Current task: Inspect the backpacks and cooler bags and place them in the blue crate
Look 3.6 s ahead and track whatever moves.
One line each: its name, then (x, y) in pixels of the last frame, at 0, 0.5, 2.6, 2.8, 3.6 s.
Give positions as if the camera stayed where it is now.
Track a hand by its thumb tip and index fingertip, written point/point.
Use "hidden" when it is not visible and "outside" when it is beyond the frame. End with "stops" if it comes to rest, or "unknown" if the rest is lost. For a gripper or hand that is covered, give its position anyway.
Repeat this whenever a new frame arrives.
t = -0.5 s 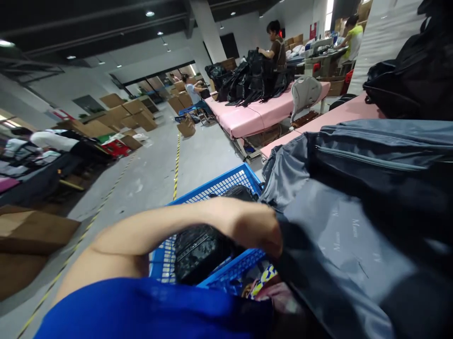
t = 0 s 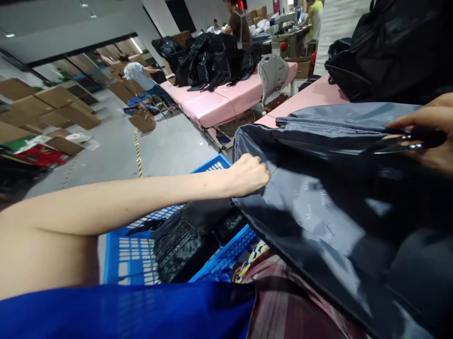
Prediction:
black camouflage backpack: (347, 207) (366, 203) (404, 172) (366, 197) (352, 208)
left hand: (260, 180)/(257, 184) (341, 198)/(355, 190) (304, 87)/(294, 100) (291, 103)/(298, 103) (376, 126)/(376, 109)

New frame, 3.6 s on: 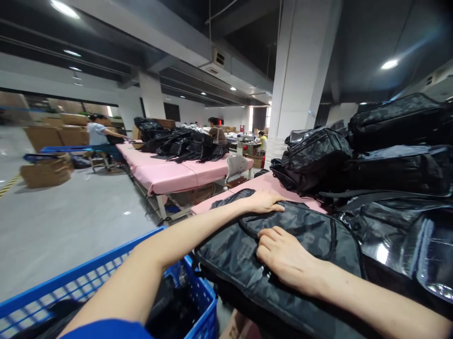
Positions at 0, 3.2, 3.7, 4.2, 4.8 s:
black camouflage backpack: (280, 259) (289, 264) (296, 242) (282, 220) (286, 226)
left hand: (285, 208)/(285, 199) (277, 207)/(283, 200) (277, 197)/(271, 191) (272, 202)/(264, 204) (278, 207)/(275, 209)

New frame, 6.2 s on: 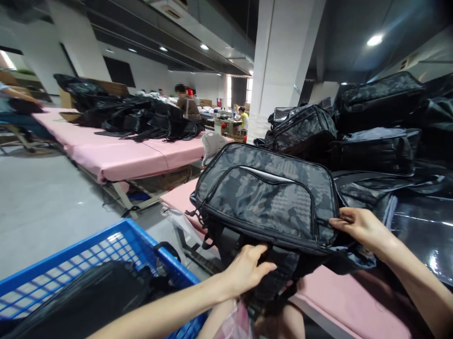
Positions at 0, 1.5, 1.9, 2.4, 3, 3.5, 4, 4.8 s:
small thread snips: (341, 220) (302, 230) (298, 232) (294, 230) (299, 231) (284, 228) (279, 239) (294, 232)
left hand: (273, 264)/(267, 262) (270, 236)/(265, 229) (285, 231)/(276, 227) (288, 235)/(278, 229) (280, 238)/(274, 224) (260, 224)/(265, 230) (258, 227)/(263, 232) (256, 270)/(251, 282)
right hand: (327, 220)/(345, 226) (298, 237)/(301, 224) (298, 240)/(297, 228) (294, 238)/(293, 226) (299, 236)/(300, 226) (269, 232)/(273, 234) (278, 243)/(283, 231) (292, 236)/(295, 226)

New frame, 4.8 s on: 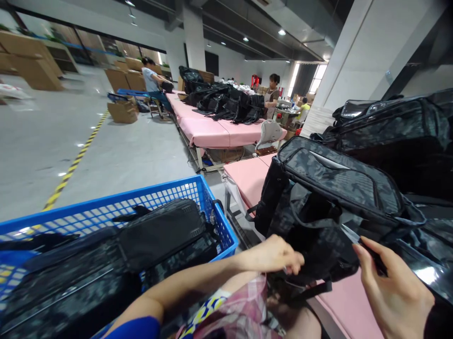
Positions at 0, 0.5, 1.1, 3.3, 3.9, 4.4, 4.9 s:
black camouflage backpack: (331, 209) (332, 210) (327, 207) (317, 244) (315, 245) (318, 248) (319, 247)
small thread snips: (360, 243) (341, 224) (308, 208) hidden (316, 280) (331, 295) (328, 297)
left hand: (306, 258)/(296, 266) (306, 217)/(302, 215) (301, 217)/(304, 210) (275, 203)/(273, 200) (287, 269)/(286, 272) (299, 265)/(299, 264) (301, 263)/(295, 266)
right hand: (357, 246)/(363, 237) (343, 233)/(344, 225) (314, 213)/(313, 206) unknown

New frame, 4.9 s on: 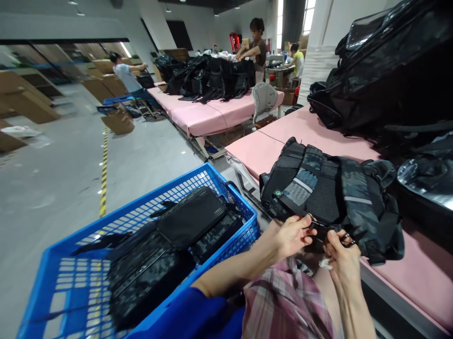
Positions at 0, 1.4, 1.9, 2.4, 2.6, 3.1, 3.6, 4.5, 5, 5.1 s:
black camouflage backpack: (331, 198) (337, 190) (323, 209) (310, 226) (308, 235) (335, 244) (340, 237) stops
small thread snips: (345, 239) hidden hidden (360, 290) (359, 289) (418, 214) (418, 228) (432, 233) (411, 227) (410, 227)
right hand: (327, 231)/(336, 240) (341, 269)/(343, 263) unknown

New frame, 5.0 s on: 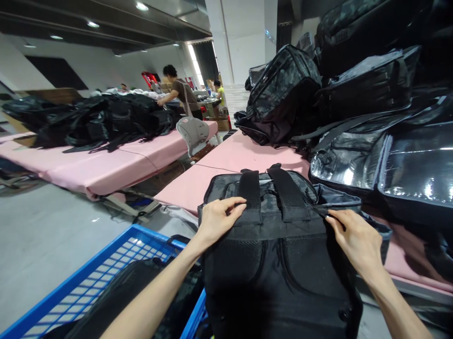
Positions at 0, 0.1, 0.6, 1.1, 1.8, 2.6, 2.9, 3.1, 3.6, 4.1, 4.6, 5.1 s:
black camouflage backpack: (282, 256) (282, 256) (283, 258) (282, 257) (284, 256) (282, 255) (281, 254) (272, 256) (266, 255) (265, 252) stops
small thread snips: (323, 214) (322, 215) (325, 212) (314, 220) (315, 218) (315, 219) (309, 221) (268, 219) (268, 218) (264, 215) stops
left hand: (243, 206)/(245, 202) (243, 205)/(245, 202) (242, 204)/(244, 202) (241, 200)/(244, 198) (242, 199)/(245, 198) (239, 197)/(245, 198) (238, 197)/(245, 197) stops
right hand: (330, 216)/(329, 212) (329, 216)/(329, 213) (331, 214)/(329, 213) (320, 223)/(316, 217) (321, 223)/(317, 217) (319, 222)/(317, 217) (308, 224)/(306, 218) (278, 222)/(276, 215) (274, 220)/(271, 213) (272, 218)/(267, 212) (271, 220)/(266, 213) (270, 219)/(264, 215)

